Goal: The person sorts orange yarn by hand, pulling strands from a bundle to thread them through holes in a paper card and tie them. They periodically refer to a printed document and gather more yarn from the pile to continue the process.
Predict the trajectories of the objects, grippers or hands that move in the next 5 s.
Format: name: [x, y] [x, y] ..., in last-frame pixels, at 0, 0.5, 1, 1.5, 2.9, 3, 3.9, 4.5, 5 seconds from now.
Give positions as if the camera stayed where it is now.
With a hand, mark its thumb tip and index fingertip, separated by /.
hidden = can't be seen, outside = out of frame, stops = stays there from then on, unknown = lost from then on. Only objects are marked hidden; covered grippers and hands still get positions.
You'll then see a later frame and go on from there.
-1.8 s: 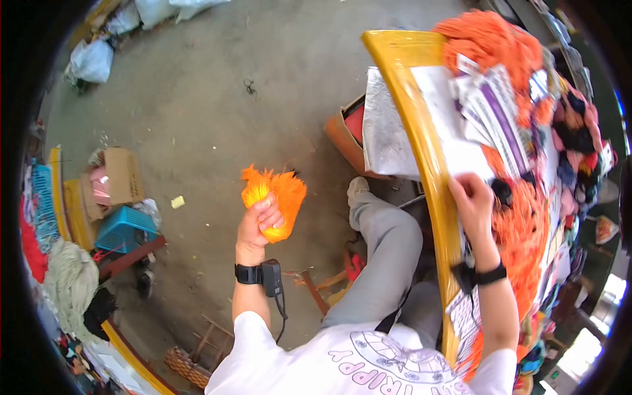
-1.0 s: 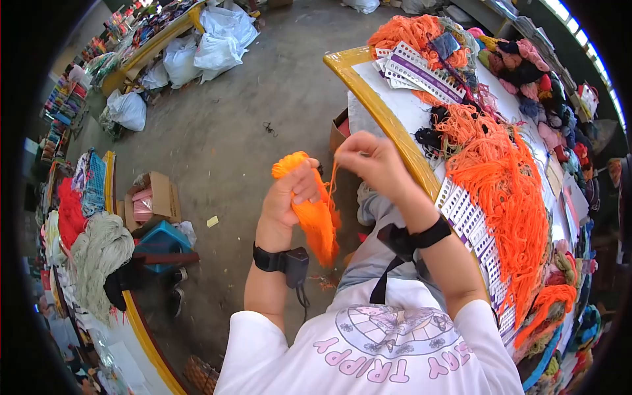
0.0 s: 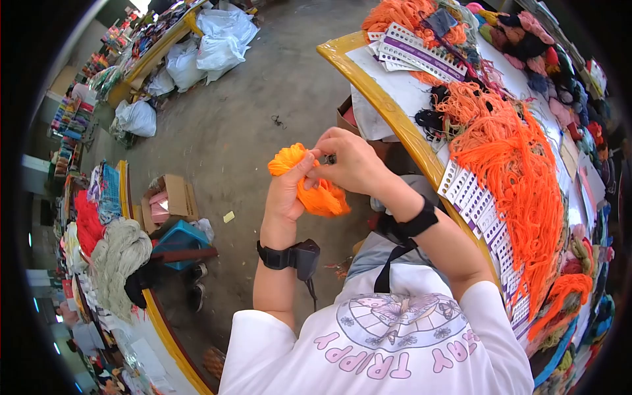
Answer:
bright orange yarn bundle: [308, 183] [316, 188] [337, 117] [442, 166] [438, 170] [440, 170] [529, 151] [500, 137] [501, 134]
loose red-orange yarn pile: [513, 183] [513, 183] [513, 183] [513, 183] [513, 183] [513, 183] [543, 202] [562, 183] [562, 183]
left hand: [306, 154]/[314, 151] [282, 134]/[292, 127] [281, 29]/[294, 15] [463, 184]/[466, 177] [454, 176]/[457, 163] [454, 171]/[456, 159] [541, 120]/[542, 130] [520, 148]/[518, 154] [518, 149]/[517, 156]
right hand: [317, 166]/[318, 155] [376, 182]/[380, 181] [410, 215]/[410, 199] [491, 174]/[485, 166] [520, 305]/[529, 307] [518, 308]/[527, 312] [557, 227]/[566, 211] [569, 199]/[567, 191] [561, 187]/[568, 194]

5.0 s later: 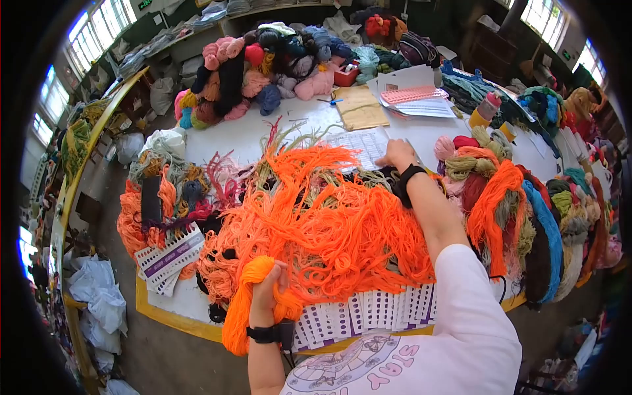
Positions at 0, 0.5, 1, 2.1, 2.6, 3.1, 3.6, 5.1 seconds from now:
bright orange yarn bundle: [247, 288] [249, 290] [256, 290] [261, 299] [197, 381] [150, 392] [199, 381] [233, 375]
printed paper sheet: [357, 147] [416, 83] [393, 214] [395, 212] [387, 218] stops
left hand: [276, 267]/[284, 268] [276, 267]/[284, 267] [279, 264]/[287, 264] [248, 274]/[256, 270] [137, 386]/[135, 376] [88, 377]/[85, 364] [177, 370]/[194, 350] [210, 357]/[229, 342]
right hand: [379, 161]/[394, 150] [440, 106]/[455, 100] [437, 225]/[454, 205] [382, 248]/[379, 239] [314, 325]/[311, 321] [256, 308]/[256, 296] [217, 367]/[211, 361] [244, 353]/[241, 348]

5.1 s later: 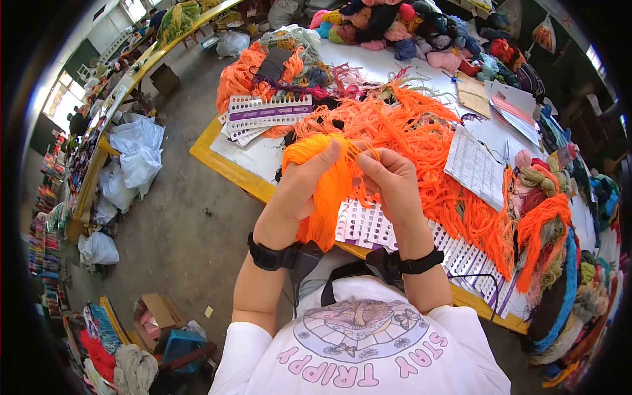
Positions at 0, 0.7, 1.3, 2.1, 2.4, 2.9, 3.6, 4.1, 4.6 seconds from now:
bright orange yarn bundle: [326, 183] [325, 182] [326, 186] [317, 185] [314, 188] [304, 189] [225, 240] [288, 200] [287, 202]
small bunch of orange strands: hidden hidden hidden hidden hidden [337, 158] [369, 183] [384, 195] [387, 192]
left hand: [332, 140]/[352, 144] [333, 142]/[345, 143] [328, 141]/[351, 147] [319, 139]/[351, 150] [328, 155]/[338, 150] [309, 163]/[316, 159] [198, 214]/[204, 228] [326, 199]/[327, 196] [322, 199]/[320, 199]
right hand: [363, 158]/[357, 158] [374, 153]/[363, 154] [350, 163]/[345, 160] [352, 168]/[346, 169] [356, 164]/[343, 161] [348, 160]/[344, 160] [506, 138]/[504, 134] [334, 196]/[326, 196] [333, 197]/[336, 197]

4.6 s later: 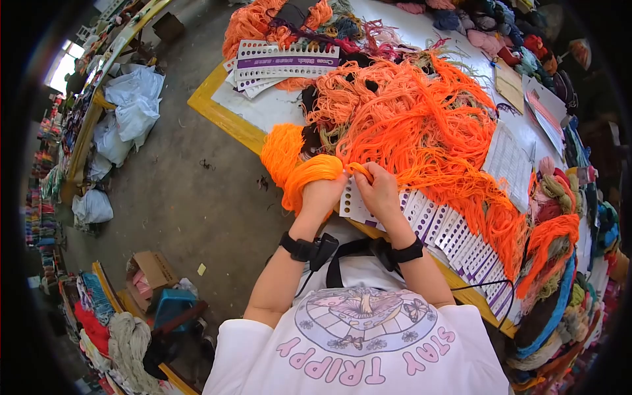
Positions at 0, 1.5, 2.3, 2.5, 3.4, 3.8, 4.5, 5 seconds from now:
bright orange yarn bundle: [301, 170] [307, 179] [295, 168] [282, 160] [364, 184] [367, 181] [362, 186] [355, 179]
small bunch of orange strands: [420, 176] [418, 179] [298, 150] [307, 165] hidden hidden hidden hidden
left hand: [343, 170]/[340, 171] [340, 188]/[340, 188] [334, 177]/[332, 165] [307, 163]/[305, 155] [387, 120]/[410, 126] [393, 115]/[414, 119] [389, 116]/[408, 129] [374, 110]/[393, 122]
right hand: [359, 172]/[361, 172] [349, 180]/[345, 173] [354, 170]/[352, 163] [356, 172]/[354, 162] [417, 150]/[405, 149] [419, 147]/[407, 144] [422, 153]/[407, 143] [425, 152]/[414, 153]

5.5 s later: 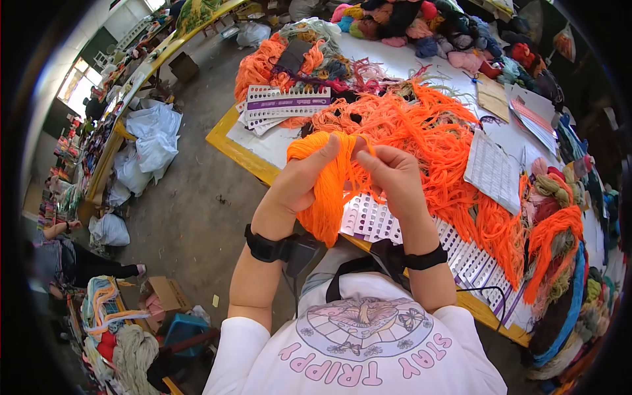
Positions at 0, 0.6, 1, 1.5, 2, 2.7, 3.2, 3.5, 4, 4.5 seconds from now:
bright orange yarn bundle: [328, 182] [331, 186] [324, 181] [327, 182] [326, 183] [308, 185] [257, 235] [217, 230] [311, 193] [313, 195]
small bunch of orange strands: hidden hidden hidden hidden [367, 149] [346, 156] [444, 201] [404, 193] [420, 216] [426, 220]
left hand: [334, 133]/[355, 140] [347, 145]/[362, 144] [331, 136]/[350, 138] [332, 140]/[348, 141] [333, 138]/[348, 140] [310, 151]/[319, 148] [191, 231]/[195, 227] [212, 214]/[224, 199] [343, 190]/[344, 190] [341, 190]/[337, 189]
right hand: [363, 155]/[358, 156] [362, 158]/[357, 155] [375, 156]/[365, 154] [361, 159]/[355, 157] [366, 158]/[359, 155] [360, 153]/[349, 160] [559, 171]/[559, 176] [472, 155]/[465, 156] [353, 188]/[347, 189] [353, 190]/[353, 192]

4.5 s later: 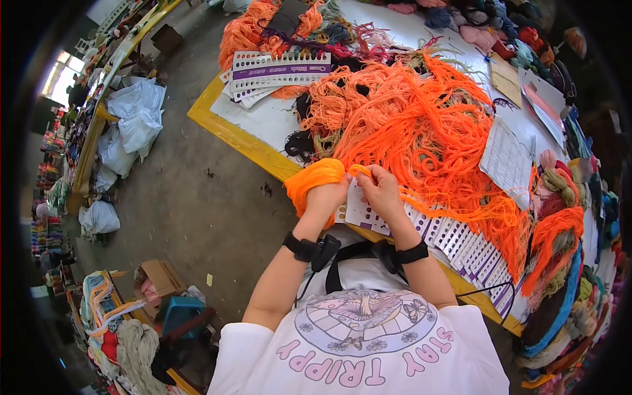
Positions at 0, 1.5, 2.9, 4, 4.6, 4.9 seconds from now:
bright orange yarn bundle: [312, 178] [309, 182] [293, 169] [307, 182] [337, 192] [333, 188]
small bunch of orange strands: [439, 212] [434, 202] [331, 175] hidden hidden hidden
left hand: [344, 173]/[339, 171] [346, 194]/[344, 193] [325, 177]/[322, 170] [314, 147]/[351, 133] [352, 133]/[386, 130] [350, 130]/[377, 132]
right hand: [360, 175]/[359, 177] [349, 181]/[348, 173] [346, 178]/[347, 173] [340, 164]/[334, 159] [374, 165]/[364, 158] [399, 152]/[387, 151]

